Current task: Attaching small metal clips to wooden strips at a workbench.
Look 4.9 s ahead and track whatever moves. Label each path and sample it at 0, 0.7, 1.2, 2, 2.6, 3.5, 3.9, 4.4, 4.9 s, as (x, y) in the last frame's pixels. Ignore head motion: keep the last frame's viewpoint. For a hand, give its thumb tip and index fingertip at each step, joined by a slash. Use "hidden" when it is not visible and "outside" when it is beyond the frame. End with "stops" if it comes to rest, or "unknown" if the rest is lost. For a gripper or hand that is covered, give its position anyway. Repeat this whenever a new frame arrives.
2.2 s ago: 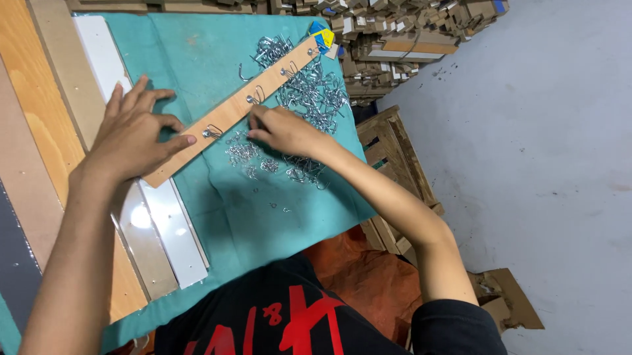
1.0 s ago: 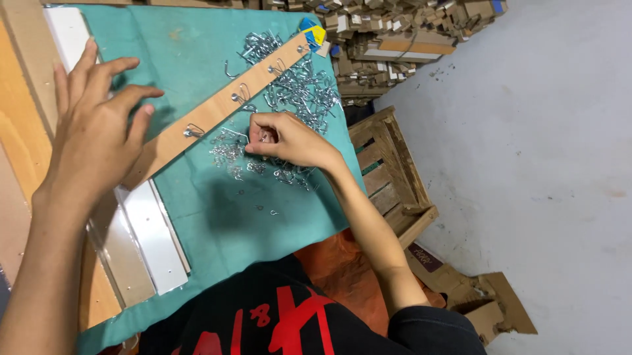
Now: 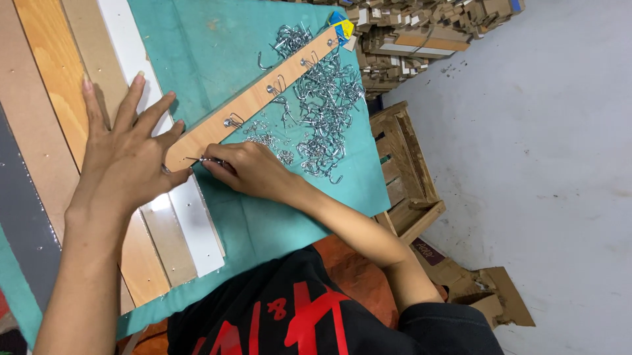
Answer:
light wooden strip with hooks: (252, 98) (250, 101) (249, 101) (252, 98) (252, 97) (246, 105) (246, 105) (244, 99) (185, 102)
metal screw hook: (200, 160) (198, 158) (183, 160) (161, 162) (185, 152) (174, 162) (175, 167) (179, 162) (74, 178)
left hand: (191, 174)/(181, 128) (191, 172)/(181, 133) (186, 178)/(181, 135) (190, 173)/(172, 153) (188, 179)/(174, 137) (291, 119)/(309, 69) (292, 108)/(307, 54) (254, 108)/(240, 96) (169, 104)/(177, 108)
right hand: (206, 164)/(212, 163) (201, 159)/(213, 164) (197, 164)/(194, 164) (184, 164)/(175, 157) (208, 166)/(215, 158) (342, 41)/(339, 35) (344, 31)/(332, 35) (295, 76)/(295, 94) (245, 75)/(248, 88)

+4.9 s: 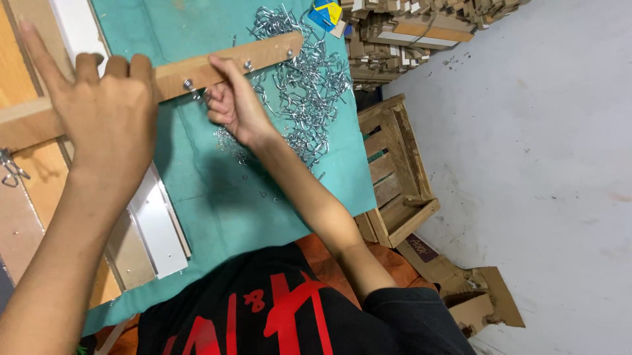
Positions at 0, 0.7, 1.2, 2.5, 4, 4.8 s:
light wooden strip with hooks: (143, 89) (125, 104) (130, 100) (112, 116) (111, 131) (107, 129)
metal screw hook: (11, 170) (16, 174) (14, 176) outside hidden hidden
tiny metal screw eye: hidden hidden hidden (261, 110) (239, 89) (235, 87)
left hand: (128, 91)/(137, 96) (188, 89)/(127, 89) (171, 81)/(173, 76) (172, 92)/(178, 98) (209, 103)/(205, 96) (208, 107)/(205, 95)
right hand: (210, 61)/(216, 75) (192, 82)/(197, 98) (245, 122)/(241, 121) (264, 109)/(264, 110) (241, 91)/(241, 89) (234, 92)/(236, 86)

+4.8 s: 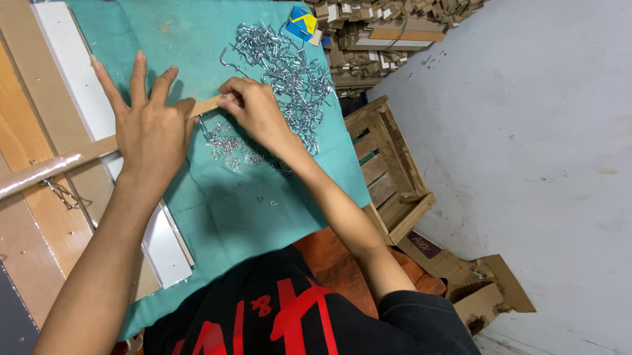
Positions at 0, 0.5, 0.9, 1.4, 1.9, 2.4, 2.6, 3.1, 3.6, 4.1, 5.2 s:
light wooden strip with hooks: (103, 148) (81, 157) (82, 159) (81, 157) (86, 157) (86, 155) (82, 159) stops

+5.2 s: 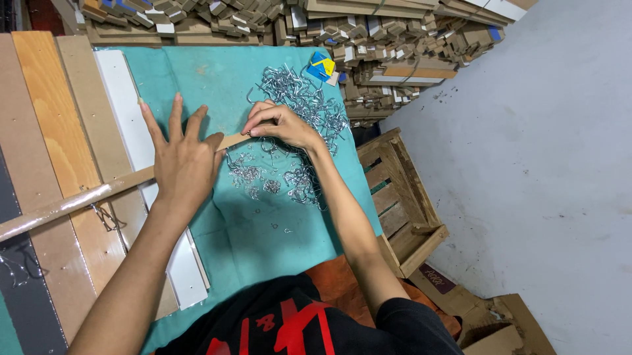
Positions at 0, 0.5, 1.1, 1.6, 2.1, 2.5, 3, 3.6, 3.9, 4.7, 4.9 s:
left hand: (222, 152)/(218, 139) (223, 153)/(219, 138) (223, 152)/(219, 139) (225, 152)/(219, 139) (225, 153)/(219, 139) (225, 153)/(220, 138) (225, 156)/(222, 141) (227, 152)/(222, 139) (225, 153)/(220, 140) (224, 152)/(218, 137) (216, 157)/(198, 141)
right hand: (248, 135)/(243, 133) (246, 139)/(246, 131) (244, 134)/(250, 135) (248, 136)/(245, 136) (244, 135)/(248, 137) (252, 132)/(250, 129) (246, 135)/(254, 134) (249, 135)/(251, 149) (258, 127)/(256, 126) (252, 134)/(247, 128) (239, 132)/(236, 131)

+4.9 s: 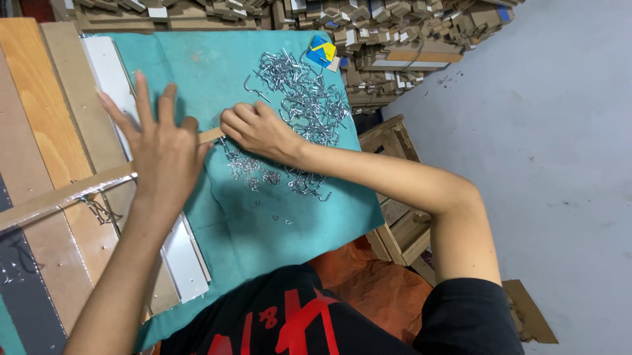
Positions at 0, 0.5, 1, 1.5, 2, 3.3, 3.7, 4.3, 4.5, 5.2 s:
light wooden strip with hooks: (111, 177) (169, 164) (205, 135) (203, 132) (204, 133) (198, 135) (199, 135) (199, 137) (193, 137) (185, 141)
metal screw hook: (12, 270) (89, 250) (129, 206) hidden hidden hidden hidden (139, 211) stops
tiny metal screw eye: hidden hidden hidden hidden (249, 153) (192, 153) (168, 143) (165, 150) (155, 154) (143, 160)
left hand: (212, 147)/(193, 131) (209, 136)/(208, 140) (232, 133)/(225, 137) (188, 143)/(169, 155) (185, 149)/(159, 140) (191, 149)/(184, 152) (172, 168)/(155, 143) (161, 171)/(143, 155) (159, 172)/(144, 152) (150, 163)/(145, 165)
right hand: (235, 121)/(232, 120) (256, 89)/(259, 85) (289, 89)/(286, 84) (263, 155)/(271, 157) (252, 154)/(255, 156) (193, 156)/(195, 151) (170, 140)/(170, 142) (170, 153)/(172, 151) (159, 155)/(163, 155) (150, 147)/(161, 152)

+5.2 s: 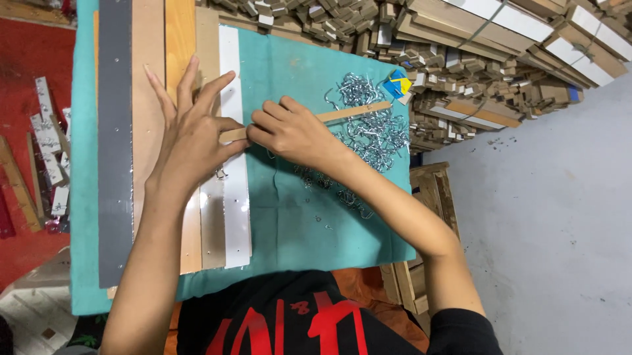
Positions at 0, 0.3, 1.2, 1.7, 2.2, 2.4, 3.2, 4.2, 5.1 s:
right hand: (257, 122)/(262, 130) (253, 128)/(258, 131) (260, 126)/(268, 131) (272, 127)/(265, 129) (258, 131)/(265, 125) (260, 129)/(262, 126) (260, 137)/(263, 135) (250, 129)/(261, 133) (250, 135)/(259, 133)

